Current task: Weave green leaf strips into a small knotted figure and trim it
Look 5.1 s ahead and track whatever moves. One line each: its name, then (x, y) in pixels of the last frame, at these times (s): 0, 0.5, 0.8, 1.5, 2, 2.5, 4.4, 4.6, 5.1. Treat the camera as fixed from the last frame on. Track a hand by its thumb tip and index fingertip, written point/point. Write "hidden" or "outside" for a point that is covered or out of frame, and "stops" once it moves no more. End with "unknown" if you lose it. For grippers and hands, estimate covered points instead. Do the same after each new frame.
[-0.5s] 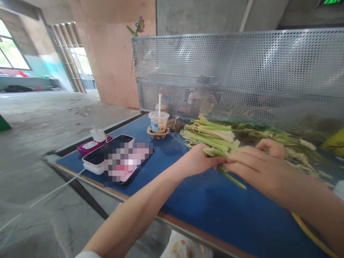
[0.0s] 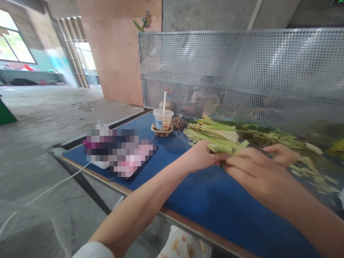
knotted green leaf-strip figure: (223, 153) (223, 151) (224, 148) (227, 141) (233, 147) (230, 140) (249, 150) (251, 158) (247, 153)
left hand: (233, 157)/(224, 163) (230, 150)/(225, 156) (229, 146)/(221, 154) (230, 132)/(222, 140) (249, 156)/(238, 153) (241, 145)/(237, 150) (253, 157)/(250, 147) (261, 162)/(249, 160) (263, 159)/(240, 164)
right hand: (241, 170)/(227, 174) (236, 164)/(228, 160) (235, 161)/(228, 163) (222, 162)/(224, 163) (231, 164)/(239, 177) (240, 170)/(243, 162) (261, 153)/(259, 135) (261, 156)/(246, 139) (276, 156)/(266, 139)

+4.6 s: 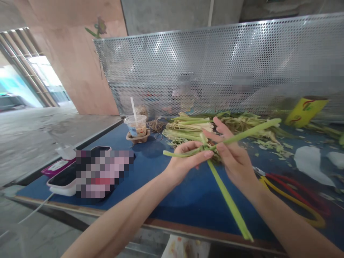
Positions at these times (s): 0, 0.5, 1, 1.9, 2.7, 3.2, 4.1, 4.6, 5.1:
knotted green leaf-strip figure: (207, 149) (203, 145) (208, 156) (213, 155) (210, 149) (216, 143) (209, 146) (211, 145) (203, 147)
left hand: (213, 151)/(208, 151) (214, 148)/(200, 156) (212, 151)/(207, 163) (214, 152)/(215, 164) (215, 161)/(197, 143) (218, 159)/(201, 148) (198, 137)/(198, 148) (201, 139)/(200, 149) (207, 143)/(203, 144)
right hand: (214, 145)/(203, 132) (225, 142)/(214, 129) (215, 144)/(203, 143) (215, 148)/(203, 142) (205, 153)/(203, 150) (211, 145)/(207, 145) (208, 146)/(205, 150) (209, 144)/(214, 151) (213, 145)/(215, 151)

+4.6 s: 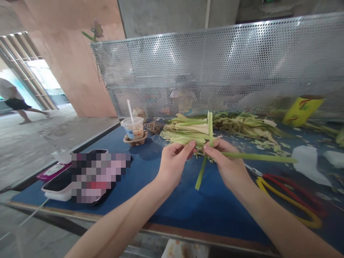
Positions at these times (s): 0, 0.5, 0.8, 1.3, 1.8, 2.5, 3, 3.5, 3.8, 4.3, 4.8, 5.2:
knotted green leaf-strip figure: (206, 147) (198, 149) (199, 149) (199, 155) (204, 161) (210, 162) (203, 153) (208, 149) (207, 150) (207, 147) (207, 147) (203, 146)
left hand: (196, 142)/(195, 152) (201, 146)/(198, 146) (206, 151)/(205, 150) (208, 157)/(201, 165) (207, 151)/(206, 168) (216, 160)/(212, 170) (200, 147)/(201, 151) (212, 162)/(208, 157) (215, 167)/(206, 169) (219, 164)/(206, 155) (200, 145)/(197, 156) (190, 140)/(189, 148)
right hand: (204, 146)/(209, 153) (207, 147)/(209, 153) (208, 147)/(209, 154) (221, 143)/(221, 155) (207, 146)/(205, 158) (208, 144)/(217, 151) (199, 159)/(195, 153) (204, 151)/(204, 150) (205, 151)/(207, 150) (209, 143)/(205, 147) (207, 147)/(212, 151) (213, 139)/(201, 143)

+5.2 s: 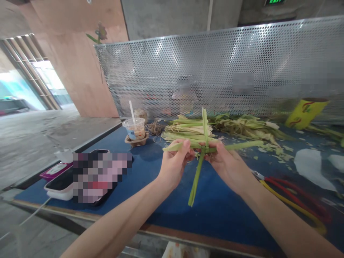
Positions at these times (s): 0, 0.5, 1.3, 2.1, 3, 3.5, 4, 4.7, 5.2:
knotted green leaf-strip figure: (204, 148) (203, 159) (213, 173) (212, 162) (212, 151) (217, 149) (206, 153) (205, 155) (199, 154)
left hand: (191, 142)/(190, 150) (215, 159)/(206, 161) (223, 180)/(221, 177) (219, 168)/(221, 163) (209, 157)/(195, 139) (210, 160)/(201, 146) (199, 147)/(205, 149) (206, 153)/(213, 152) (202, 150)/(204, 153)
right hand: (214, 141)/(202, 145) (210, 147)/(199, 135) (222, 154)/(201, 148) (217, 158)/(202, 147) (207, 154)/(206, 152) (214, 150)/(212, 149) (203, 157)/(194, 151) (202, 160)/(196, 157) (217, 158)/(209, 159)

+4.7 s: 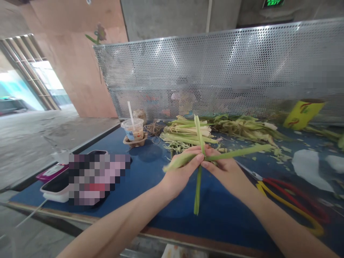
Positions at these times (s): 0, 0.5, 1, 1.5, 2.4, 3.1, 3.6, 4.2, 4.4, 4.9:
knotted green leaf-strip figure: (203, 157) (197, 156) (197, 155) (193, 151) (204, 156) (199, 157) (200, 161) (199, 164) (199, 165) (204, 154)
left hand: (204, 154)/(211, 154) (200, 151)/(202, 154) (200, 149)/(202, 151) (198, 150)/(191, 150) (206, 161)/(203, 148) (203, 163)/(195, 147) (198, 161)/(191, 147) (203, 173)/(192, 146) (205, 176)/(196, 147) (207, 157)/(205, 155)
right hand: (200, 161)/(194, 159) (214, 159)/(207, 160) (219, 152)/(214, 153) (198, 177)/(190, 178) (212, 151)/(215, 160) (205, 154)/(211, 157) (216, 166)/(213, 158) (200, 160)/(204, 162) (199, 162)/(198, 151) (214, 151)/(204, 148)

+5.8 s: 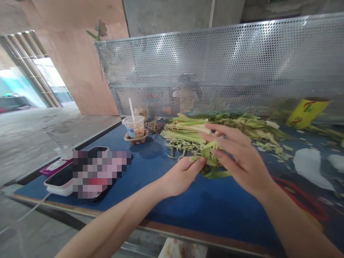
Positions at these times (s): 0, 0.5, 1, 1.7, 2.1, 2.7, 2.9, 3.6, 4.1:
knotted green leaf-strip figure: (210, 158) (207, 162) (208, 161) (206, 163) (205, 167) (203, 166) (208, 162) (203, 150) (197, 144)
left hand: (206, 157)/(207, 171) (202, 161)/(212, 167) (206, 169)/(211, 174) (206, 174)/(213, 177) (208, 177)/(208, 184) (201, 184)/(215, 178) (210, 177)/(216, 178) (198, 144)/(209, 146) (188, 138)/(197, 137)
right hand: (214, 152)/(199, 139) (218, 159)/(201, 161) (222, 163)/(204, 159) (217, 165)/(211, 169) (211, 167)/(211, 173) (214, 168)/(206, 165) (220, 162)/(210, 154) (193, 169)/(200, 177) (199, 167)/(205, 183)

